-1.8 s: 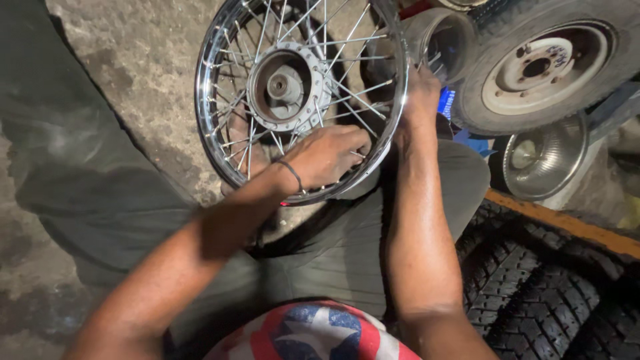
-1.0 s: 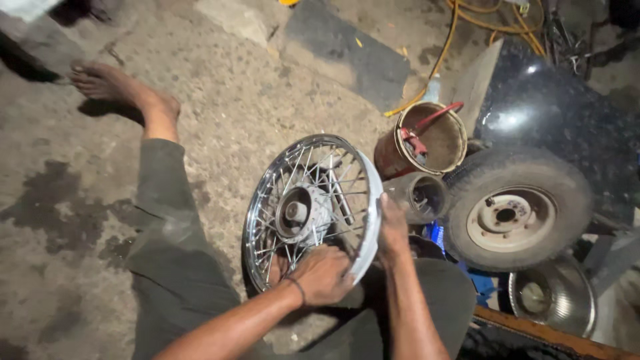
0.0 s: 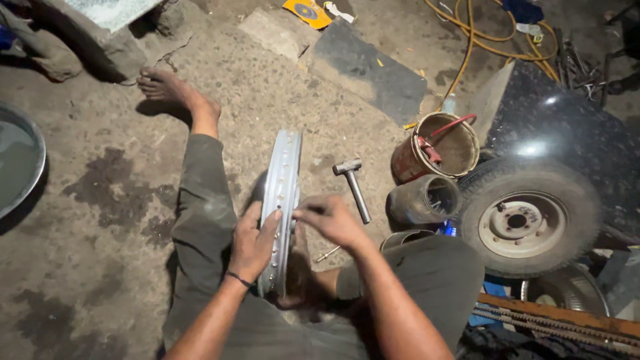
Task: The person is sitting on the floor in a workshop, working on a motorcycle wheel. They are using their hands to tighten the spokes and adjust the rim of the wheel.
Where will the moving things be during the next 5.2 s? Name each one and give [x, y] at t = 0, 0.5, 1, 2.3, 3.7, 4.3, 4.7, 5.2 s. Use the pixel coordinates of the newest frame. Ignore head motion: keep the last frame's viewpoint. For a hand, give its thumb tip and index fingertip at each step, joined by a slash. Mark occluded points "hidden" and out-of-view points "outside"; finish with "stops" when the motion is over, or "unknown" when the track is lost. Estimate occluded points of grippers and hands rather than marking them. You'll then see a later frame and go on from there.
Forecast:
spoked motorcycle wheel: [280, 212] [282, 210] [284, 208] [286, 205] [286, 205] [280, 204] [280, 204] [279, 199]
left hand: [278, 212]/[277, 216] [280, 211]/[277, 215] [282, 211]/[285, 216] [282, 213]/[290, 213] [282, 215]/[287, 218] [272, 220]/[278, 218] [271, 221]/[277, 224] [265, 222]/[273, 224]
right hand: [298, 213]/[298, 213] [291, 216]/[288, 214] [297, 214]/[294, 211] [303, 194]/[300, 201] [298, 224]/[296, 239] [293, 216]/[295, 232] [290, 237]/[295, 241] [297, 226]/[297, 226]

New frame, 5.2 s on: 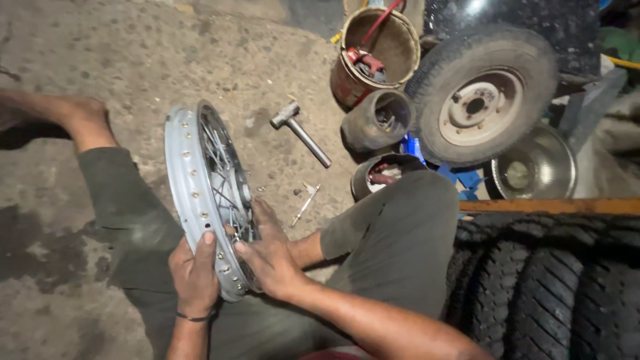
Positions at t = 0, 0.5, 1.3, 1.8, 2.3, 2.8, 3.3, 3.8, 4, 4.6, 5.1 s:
spoked motorcycle wheel: [212, 198] [214, 198] [181, 196] [167, 209] [158, 209] [153, 212] [144, 202] [155, 215] [158, 216] stops
small metal spoke wrench: [236, 238] [235, 233] [232, 221] [234, 218] [159, 226] [115, 225] [151, 209] [138, 217] [142, 214] [158, 268] [146, 232]
left hand: [207, 233]/[220, 227] [202, 235]/[217, 229] [130, 213]/[146, 211] [75, 254]/[103, 248] [78, 253]/[123, 242] [83, 247]/[120, 238] [101, 232]/[145, 224] [93, 247]/[128, 238] [86, 250]/[118, 241] [89, 249]/[119, 244] [89, 247]/[138, 238]
right hand: [240, 228]/[245, 222] [231, 229]/[233, 234] [240, 223]/[240, 226] [241, 224]/[242, 228] [170, 222]/[172, 225] [104, 209]/[119, 201] [149, 196]/[157, 196] [137, 199]/[145, 194] [154, 214]/[158, 206] [144, 260]/[141, 249] [156, 221]/[157, 224]

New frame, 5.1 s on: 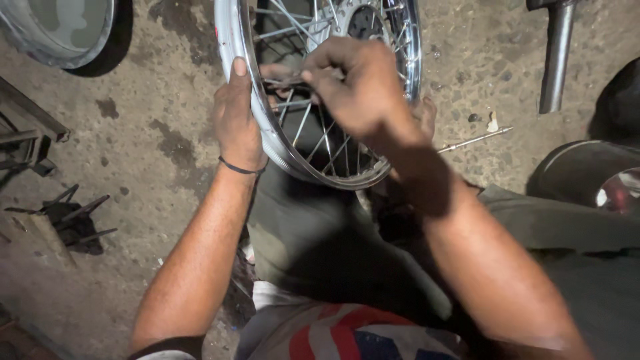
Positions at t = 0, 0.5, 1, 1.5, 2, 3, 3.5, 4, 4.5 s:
small metal spoke wrench: [296, 80] [284, 62] [273, 45] [286, 92] [293, 86] [299, 103] [305, 117] [308, 127] [304, 126]
left hand: [233, 62]/[283, 76] [238, 65]/[275, 76] [240, 61]/[276, 72] [239, 72]/[265, 74] [253, 94]/[301, 93] [257, 106]/[298, 98] [255, 103]/[300, 106] [255, 104]/[298, 105] [255, 108]/[294, 106]
right hand: [312, 72]/[311, 77] [288, 51]/[307, 56] [283, 17]/[295, 9] [300, 99]/[306, 91] [310, 79]/[306, 79] [317, 92]/[319, 98] [312, 126]/[320, 127] [312, 133]/[324, 127] [314, 134]/[315, 134]

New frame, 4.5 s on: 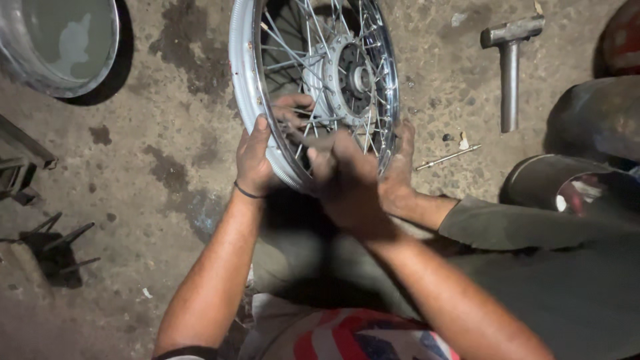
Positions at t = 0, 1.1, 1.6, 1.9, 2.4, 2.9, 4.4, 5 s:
spoked motorcycle wheel: [318, 82] [317, 82] [315, 80] [331, 81] [318, 113] stops
small metal spoke wrench: [304, 141] [295, 150] [297, 140] [297, 131] [296, 119] [274, 139] [280, 110] [274, 100]
left hand: [260, 127]/[293, 126] [260, 121]/[293, 125] [263, 122]/[291, 128] [296, 99]/[326, 103] [252, 71]/[276, 79] [224, 85]/[242, 110] [236, 109]/[259, 119] [239, 110]/[258, 111]
right hand: [313, 148]/[313, 148] [308, 148]/[313, 152] [320, 136]/[322, 130] [345, 167]/[346, 170] [308, 137]/[308, 122] [276, 132]/[266, 116] [285, 112]/[284, 108] [281, 98]/[285, 90]

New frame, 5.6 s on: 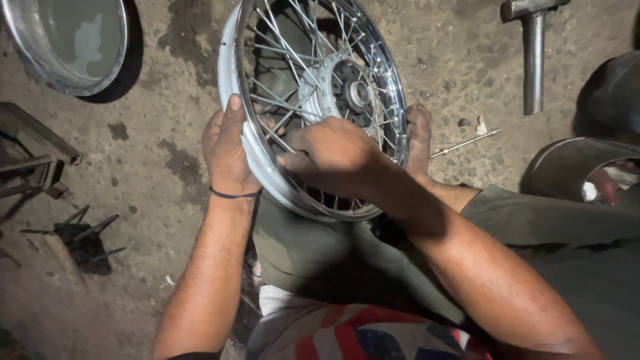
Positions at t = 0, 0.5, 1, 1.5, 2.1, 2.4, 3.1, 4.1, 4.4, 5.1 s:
spoked motorcycle wheel: [316, 100] [314, 99] [314, 98] [314, 100] [315, 99] [316, 100] [315, 105] [328, 95] [383, 93] [324, 86]
small metal spoke wrench: [279, 141] [260, 71] [262, 74] [262, 83] [305, 112] [279, 160] [288, 167] [326, 135] [309, 127] [275, 109]
left hand: [232, 98]/[255, 108] [233, 96]/[252, 95] [232, 98]/[252, 101] [231, 100]/[252, 104] [234, 111]/[253, 114] [232, 108]/[249, 118] [227, 105]/[251, 109] [265, 76]/[281, 70] [370, 75]/[370, 47] [241, 47]/[256, 53]
right hand: [285, 156]/[301, 154] [275, 74]/[277, 56] [278, 78]/[280, 56] [271, 81]/[276, 67] [316, 123]/[314, 110] [276, 137]/[276, 128] [297, 162]/[279, 155] [328, 159]/[331, 142] [372, 123]/[375, 133] [287, 121]/[280, 102]

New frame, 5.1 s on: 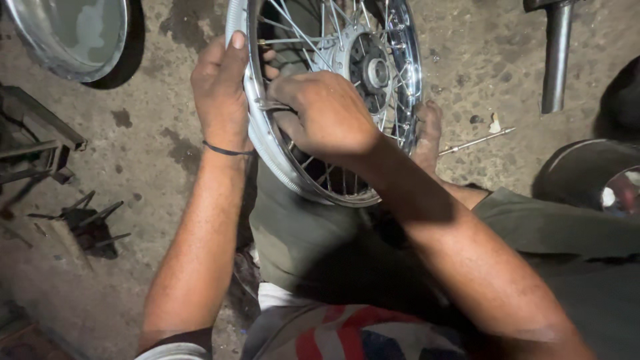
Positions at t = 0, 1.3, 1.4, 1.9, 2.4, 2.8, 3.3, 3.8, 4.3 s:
small metal spoke wrench: [272, 105] [301, 93] [297, 104] [295, 86] [306, 129] [290, 129] [281, 126] [286, 130] [286, 130]
left hand: [237, 38]/[254, 44] [259, 89]/[301, 89] [259, 94]/[299, 100] [261, 99]/[287, 88] [255, 99]/[301, 107] [254, 101]/[295, 102] [257, 101]/[299, 96] [260, 98]/[300, 92] [257, 101]/[295, 102]
right hand: [285, 118]/[277, 97] [311, 91]/[320, 102] [317, 95]/[326, 104] [293, 57]/[306, 42] [316, 136]/[335, 140] [295, 130]/[306, 127] [283, 121]/[293, 115] [297, 115]/[306, 125] [284, 108]/[299, 113]

